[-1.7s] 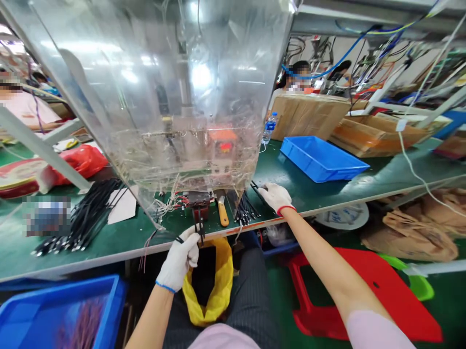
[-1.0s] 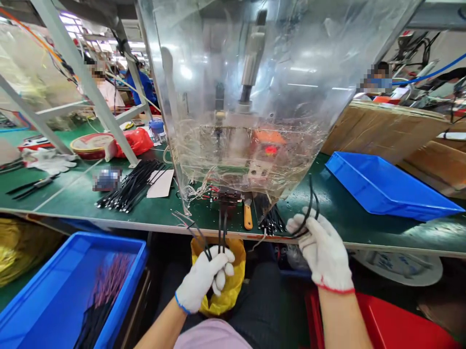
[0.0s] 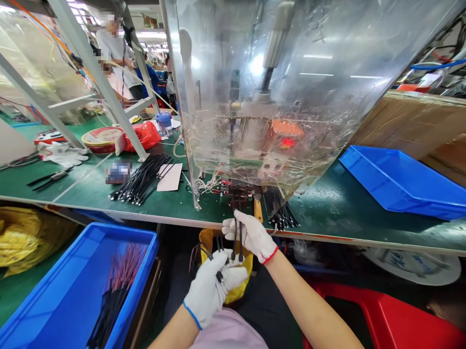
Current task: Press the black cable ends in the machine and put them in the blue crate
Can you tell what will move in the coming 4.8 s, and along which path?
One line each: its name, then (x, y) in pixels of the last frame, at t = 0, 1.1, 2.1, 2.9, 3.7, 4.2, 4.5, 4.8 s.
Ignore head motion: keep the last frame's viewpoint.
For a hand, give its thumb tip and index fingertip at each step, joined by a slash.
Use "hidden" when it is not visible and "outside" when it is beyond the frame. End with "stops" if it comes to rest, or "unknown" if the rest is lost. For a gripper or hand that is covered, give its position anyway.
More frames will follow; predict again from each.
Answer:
bunch of black cables with pink wire ends: (213, 264) (195, 280) (211, 291) (162, 294) (214, 224) (216, 224) (220, 228) (219, 229)
pair of black cables: (221, 250) (213, 272) (218, 282) (171, 287) hidden hidden hidden hidden
pair of black cables: (237, 233) (233, 223) stops
left hand: (225, 254)/(229, 254) (213, 287)/(215, 296) (214, 296)/(211, 311) (180, 300)/(180, 283) (237, 227)/(233, 217) (243, 234)/(240, 236) (244, 241)/(245, 248) (242, 237)/(246, 236)
right hand: (233, 213)/(231, 224) (233, 237)/(221, 253) unknown

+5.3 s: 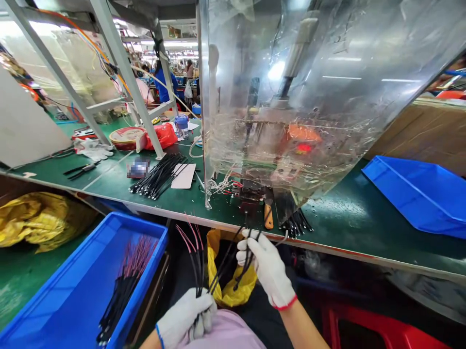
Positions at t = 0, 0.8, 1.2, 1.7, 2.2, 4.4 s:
bunch of black cables with pink wire ends: (199, 276) (216, 271) (213, 262) (205, 262) (205, 262) (192, 270)
pair of black cables: (223, 264) (226, 270) (222, 254) (214, 256) (215, 259) hidden
pair of black cables: (248, 257) (242, 244) (246, 232) (244, 232) (244, 228) (241, 226)
left hand: (216, 290)/(215, 309) (233, 268)/(236, 271) (227, 258)/(232, 261) (218, 258)/(222, 260) (221, 259)/(224, 263) (207, 273)/(207, 251)
right hand: (247, 240)/(245, 235) (240, 230)/(234, 233) (243, 211)/(241, 225) (244, 208)/(240, 220) (244, 206)/(239, 216) unknown

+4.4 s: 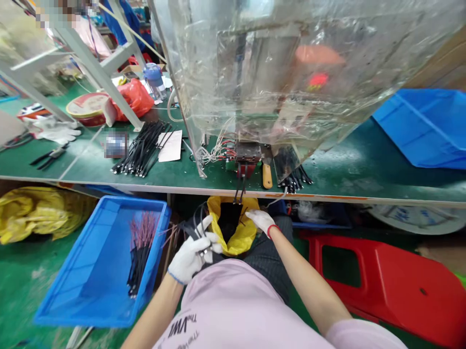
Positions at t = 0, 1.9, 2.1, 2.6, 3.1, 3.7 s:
bunch of black cables with pink wire ends: (197, 238) (209, 232) (198, 250) (221, 227) (221, 227) (213, 230)
pair of black cables: (240, 190) (234, 210) (221, 227) hidden hidden hidden
pair of black cables: hidden (335, 194) (249, 215) (245, 197) (244, 200) (243, 192)
left hand: (211, 239)/(209, 218) (239, 233)/(241, 239) (220, 251)/(221, 260) (235, 221)/(235, 222) (232, 219)/(236, 218) (224, 223)/(227, 223)

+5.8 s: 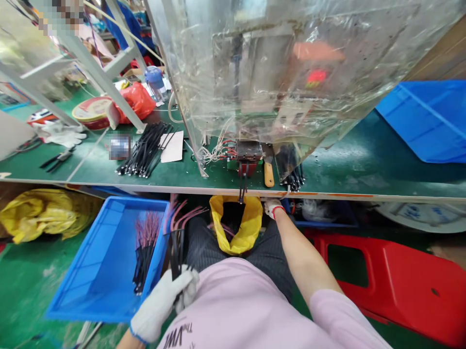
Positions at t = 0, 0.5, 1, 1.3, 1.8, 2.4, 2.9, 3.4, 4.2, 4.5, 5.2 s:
bunch of black cables with pink wire ends: (177, 257) (126, 260) (136, 262) hidden hidden hidden hidden hidden hidden hidden hidden
pair of black cables: (242, 188) (242, 188) (242, 188) (241, 185) (242, 185) (243, 186) (241, 184) (218, 231) (228, 221) (224, 223) (224, 229)
pair of black cables: hidden hidden hidden hidden hidden hidden (393, 127) (244, 219) (243, 196) (242, 192) (241, 188)
pile of black cables: (292, 174) (292, 174) (292, 174) (292, 174) (305, 166) (320, 167) stops
left hand: (196, 268)/(198, 278) (134, 266)/(136, 271) (204, 206)/(203, 199) (247, 174)/(244, 171) (256, 200)/(248, 204) (260, 201)/(254, 200) (252, 200)/(252, 209) (226, 239)/(224, 250) (235, 219)/(238, 223) (229, 220)/(232, 223) (225, 243)/(230, 249)

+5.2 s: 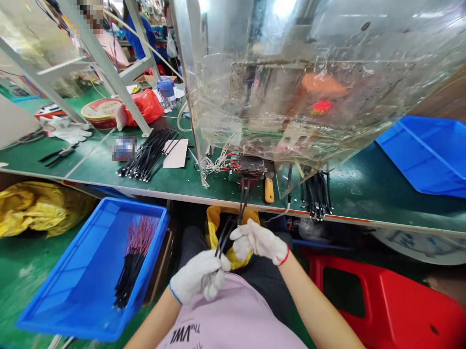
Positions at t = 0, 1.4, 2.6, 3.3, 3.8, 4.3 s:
pair of black cables: (222, 242) (173, 253) (225, 206) (226, 210) (204, 243) (217, 235)
pair of black cables: (242, 204) (242, 204) (243, 198) (244, 201) (231, 228) (229, 230)
pair of black cables: hidden hidden hidden (352, 166) (294, 202) (245, 211)
left hand: (222, 258)/(227, 265) (181, 274)/(183, 261) (250, 217)/(249, 218) (251, 217)/(252, 215) (230, 254)/(230, 263) (234, 232)/(236, 235)
right hand: (242, 214)/(232, 231) (236, 228)/(240, 234) (334, 166)/(329, 173) (350, 143)/(352, 145) (283, 208)/(279, 199) (242, 191)/(241, 187)

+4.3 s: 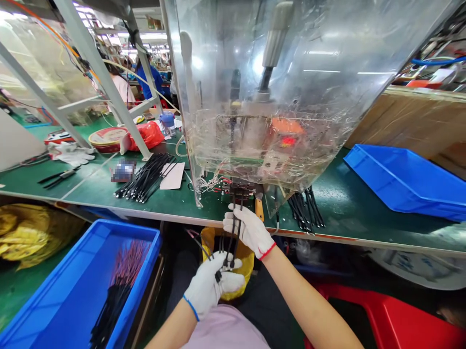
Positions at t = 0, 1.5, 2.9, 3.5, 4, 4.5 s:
pair of black cables: (210, 257) (196, 266) (163, 289) (211, 221) (217, 224) (220, 228)
pair of black cables: (221, 252) (217, 264) (172, 275) hidden hidden hidden
pair of black cables: (235, 231) (233, 224) (233, 224) (238, 222) stops
pair of black cables: hidden hidden hidden hidden (312, 186) (345, 182)
left hand: (226, 254)/(228, 257) (216, 281)/(219, 290) (184, 295)/(187, 278) (233, 222)/(231, 212) (240, 233)/(240, 234) (244, 239)/(245, 237)
right hand: (233, 211)/(232, 207) (233, 237)/(224, 255) unknown

